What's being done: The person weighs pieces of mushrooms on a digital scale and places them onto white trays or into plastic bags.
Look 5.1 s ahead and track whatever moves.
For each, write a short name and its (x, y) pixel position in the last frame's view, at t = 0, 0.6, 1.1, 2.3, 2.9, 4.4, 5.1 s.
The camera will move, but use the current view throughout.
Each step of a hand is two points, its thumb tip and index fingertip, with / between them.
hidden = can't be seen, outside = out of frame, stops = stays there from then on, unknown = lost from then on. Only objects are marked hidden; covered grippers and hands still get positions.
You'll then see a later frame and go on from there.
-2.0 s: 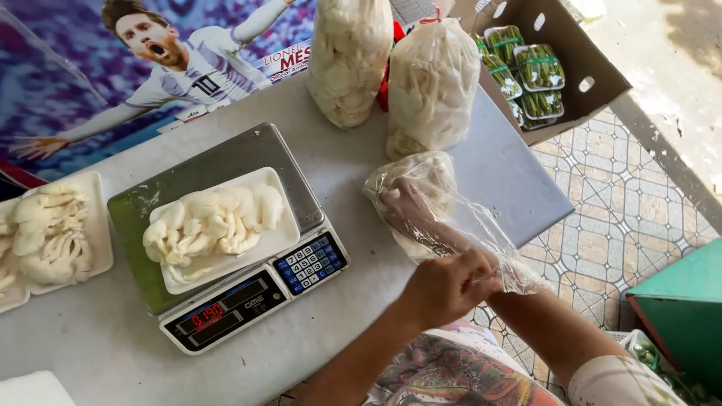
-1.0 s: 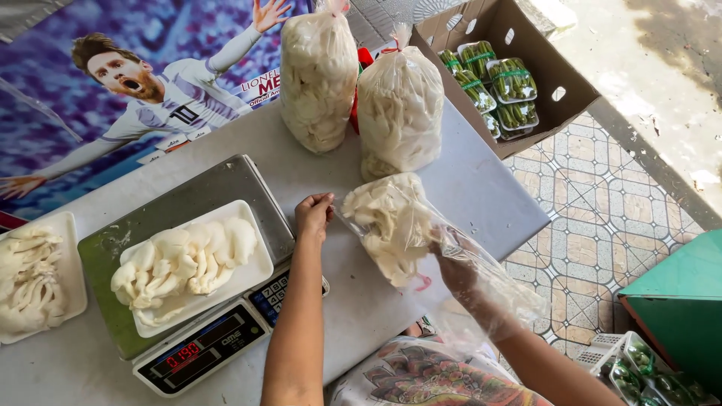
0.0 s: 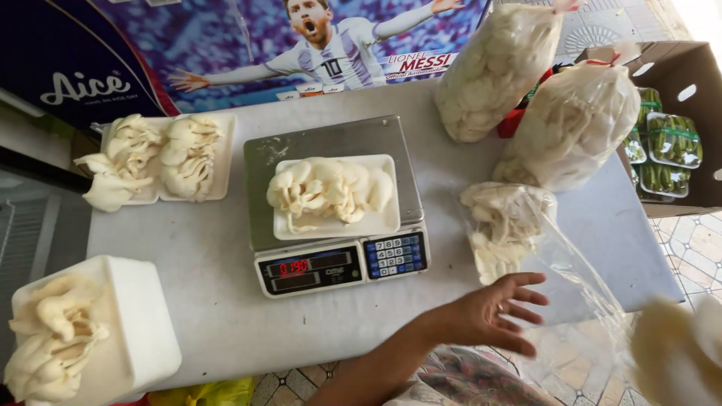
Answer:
oyster mushroom piece with broad cap: (498, 306) (369, 226) (263, 212) (203, 227) (147, 246) (497, 171) (475, 171)
small oyster mushroom piece: hidden (392, 211) (384, 177) (353, 188) stops
left hand: (524, 341)/(537, 277) (370, 259)/(353, 208) (269, 213)/(268, 199) (206, 228)/(206, 210) (150, 245)/(150, 225) (354, 196)/(356, 174) (361, 193)/(362, 168)

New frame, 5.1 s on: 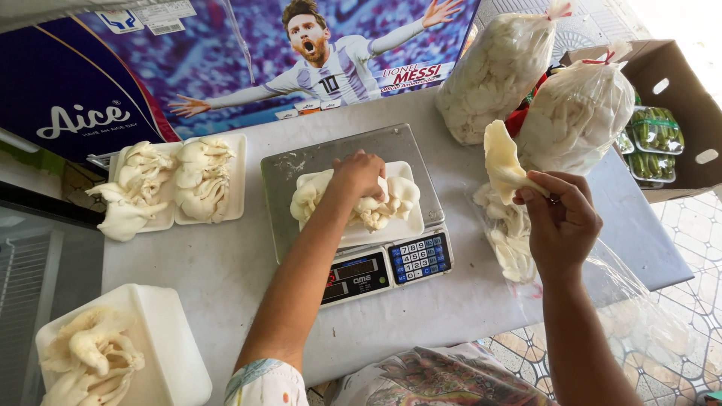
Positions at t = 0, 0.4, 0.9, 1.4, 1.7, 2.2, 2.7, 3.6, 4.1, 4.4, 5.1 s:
white foam tray of mushrooms: (363, 205) (363, 205) (363, 205) (361, 205) (362, 204) (350, 188) (259, 102) (162, 236) outside outside outside
oyster mushroom piece with broad cap: (507, 164) (506, 160) (467, 171) (470, 176) (474, 175) (458, 166) (398, 136) (343, 188) (185, 309) outside (238, 355)
left hand: (382, 199)/(380, 175) (330, 132)/(313, 105) (276, 174)/(266, 161) (299, 211)/(301, 218) (311, 229)/(312, 235) (303, 215)/(297, 201) (230, 146)/(221, 136) (136, 305)/(119, 297) outside outside (32, 312)/(21, 312)
right hand: (528, 187)/(531, 179) (530, 186)/(535, 182) (494, 194)/(500, 188) (497, 199)/(503, 192) (502, 198)/(505, 191) (483, 186)/(484, 178) (417, 128)/(412, 117) (356, 185)/(351, 173) (230, 320)/(216, 310) (127, 400)/(109, 404) (226, 327)/(219, 320)

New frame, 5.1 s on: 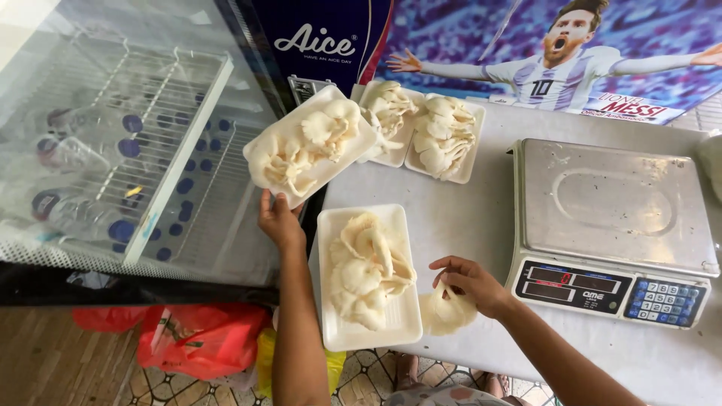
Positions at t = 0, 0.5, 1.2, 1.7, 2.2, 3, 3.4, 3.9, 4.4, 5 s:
white foam tray of mushrooms: (310, 147) (369, 153) (392, 176) (373, 195) (379, 193) stops
white foam tray of mushrooms: (368, 276) (368, 276) (368, 276) (368, 276) (368, 276) (425, 294) (422, 287) (433, 247) (627, 208) (681, 210)
stack of white foam trays: (370, 288) (389, 291) (499, 307) stops
oyster mushroom piece with broad cap: (447, 309) (470, 332) (535, 384) (548, 376) (538, 357) (597, 335) (625, 327) (662, 329) outside outside
ruffled oyster mushroom cluster: (368, 271) (368, 271) (368, 271) (368, 271) (368, 271) (426, 286) (418, 280) (428, 236) (602, 201) (662, 203)
left hand: (278, 195)/(264, 190) (326, 191)/(314, 182) (348, 196)/(342, 187) (327, 200)/(323, 192) (334, 210)/(328, 203) (382, 278)/(370, 277) (376, 268)/(371, 263) (390, 220)/(391, 208) (584, 168)/(584, 166) (673, 191)/(671, 176)
right hand: (444, 279)/(432, 270) (454, 305)/(434, 289) (522, 349)/(504, 324) (541, 343)/(526, 319) (530, 332)/(517, 306) (581, 305)/(567, 289) (609, 297)/(596, 283) (641, 302)/(627, 286) outside outside

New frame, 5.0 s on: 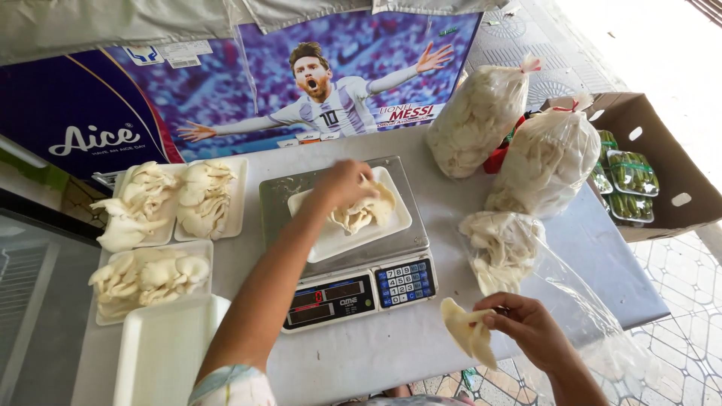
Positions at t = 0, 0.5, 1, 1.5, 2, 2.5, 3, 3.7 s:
oyster mushroom piece with broad cap: (469, 330) (418, 220) (381, 199) (366, 191) (366, 191) (366, 191) (360, 192) (369, 186)
ruffled oyster mushroom cluster: (363, 206) (347, 197) (340, 208) (328, 206) (337, 196) (330, 214) (323, 215) (317, 200)
left hand: (371, 193)/(370, 180) (363, 197)/(364, 185) (296, 224)/(297, 225) (289, 237)/(284, 240) (312, 226)/(308, 229) (309, 237)/(302, 237) (354, 233)/(341, 250) (341, 219)/(330, 224)
right hand: (485, 316)/(476, 309) (437, 232)/(432, 220) (387, 219)/(381, 210) (339, 248)/(349, 217) (348, 224)/(357, 212) (364, 242)/(356, 216) (368, 216)/(367, 208) (375, 207)/(373, 193)

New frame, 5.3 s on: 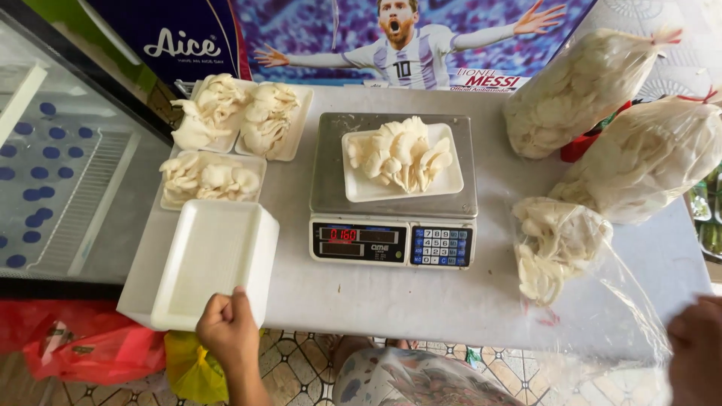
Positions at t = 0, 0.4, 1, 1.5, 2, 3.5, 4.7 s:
open clear plastic bag of mushrooms: (564, 250) (564, 250) (564, 265) (574, 266) (588, 278) (603, 255) (626, 250)
large oyster mushroom cluster: hidden hidden hidden hidden hidden (610, 246) (647, 242)
left hand: (241, 289)/(234, 322) (284, 261)/(274, 283) (351, 317)/(351, 301) (454, 315)/(452, 300) (515, 282)/(519, 263) (564, 286)/(562, 254) (613, 265)/(607, 267)
right hand: (694, 306)/(701, 314) outside (521, 298)/(558, 278) (566, 301)/(572, 307) (620, 280)/(632, 269) (650, 253)/(653, 251) (678, 270)/(680, 255)

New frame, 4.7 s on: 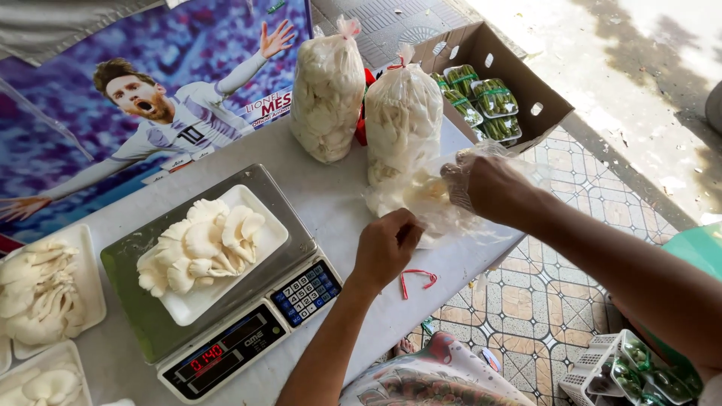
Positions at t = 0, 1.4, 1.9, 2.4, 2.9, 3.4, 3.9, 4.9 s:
open clear plastic bag of mushrooms: (434, 197) (422, 212) stops
ruffled oyster mushroom cluster: (194, 248) (194, 248) (194, 248) (195, 251) (195, 227) (203, 205) (201, 231) (223, 224)
large oyster mushroom cluster: (431, 194) (236, 280) (175, 345) (80, 392) (99, 316) (161, 253) (159, 275) (158, 253)
left hand: (420, 230)/(418, 233) (267, 340)/(235, 304) (201, 346)/(184, 338) (86, 392)/(102, 377) (132, 302)/(115, 317) (195, 246)/(193, 263) (189, 269)/(209, 287) (157, 259)/(154, 261)
right hand: (459, 203)/(454, 190) (291, 254)/(284, 256) (241, 347)/(236, 343) (211, 285)/(203, 287) (205, 257)/(204, 244) (210, 227)/(218, 212) (209, 267)/(217, 254) (245, 265)/(246, 230)

